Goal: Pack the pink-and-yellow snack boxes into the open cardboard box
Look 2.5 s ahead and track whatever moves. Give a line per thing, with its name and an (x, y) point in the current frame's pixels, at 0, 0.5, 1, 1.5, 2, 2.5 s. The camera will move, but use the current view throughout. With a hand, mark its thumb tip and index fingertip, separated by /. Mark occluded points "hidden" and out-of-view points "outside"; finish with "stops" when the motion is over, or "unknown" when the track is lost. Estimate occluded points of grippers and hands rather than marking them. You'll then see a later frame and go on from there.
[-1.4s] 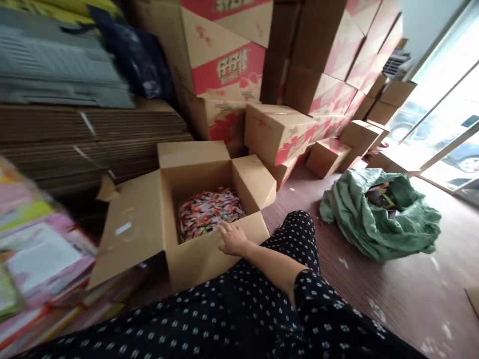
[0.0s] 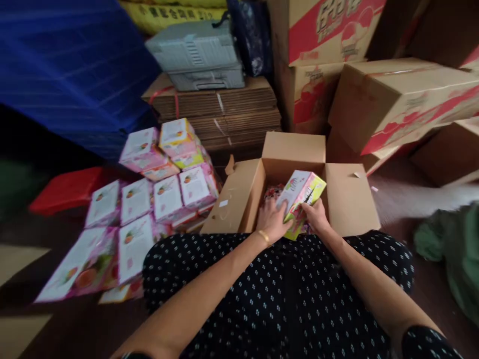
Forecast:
pink-and-yellow snack box: (301, 199) (305, 198) (291, 194) (289, 172) (286, 163) (291, 152)
bunch of small green snack packets: hidden hidden (290, 196) (299, 185) (294, 188) (286, 203)
left hand: (295, 217)/(288, 198) (296, 206)/(291, 191) (274, 196)/(278, 190) (263, 181)/(266, 175) (269, 169)/(265, 160) (271, 154)/(269, 143)
right hand: (302, 202)/(305, 197) (301, 207)/(310, 200) (301, 195)/(302, 193) (319, 190)/(319, 185) (311, 176)/(312, 163) (313, 176)/(318, 156)

